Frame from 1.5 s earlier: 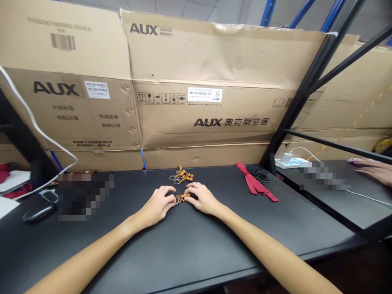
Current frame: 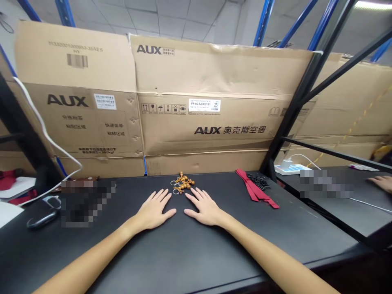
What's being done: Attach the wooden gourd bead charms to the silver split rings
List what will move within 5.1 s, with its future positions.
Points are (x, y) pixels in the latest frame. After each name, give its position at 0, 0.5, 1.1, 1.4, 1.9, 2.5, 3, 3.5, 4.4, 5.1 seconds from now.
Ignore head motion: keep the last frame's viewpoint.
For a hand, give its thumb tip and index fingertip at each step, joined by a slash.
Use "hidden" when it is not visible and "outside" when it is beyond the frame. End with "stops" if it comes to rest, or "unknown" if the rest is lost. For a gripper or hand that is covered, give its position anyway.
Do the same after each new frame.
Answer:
wooden gourd charm with silver split ring: (179, 190) (179, 190) (179, 190) (179, 190) (179, 190) (179, 190) (179, 190) (181, 193) (186, 211) (184, 210)
left hand: (175, 211)/(172, 194) (177, 220)/(177, 199) (178, 233)/(185, 206) (178, 227)/(185, 206) unknown
right hand: (185, 210)/(186, 194) (187, 220)/(185, 198) (188, 229)/(181, 202) (189, 229)/(181, 201) unknown

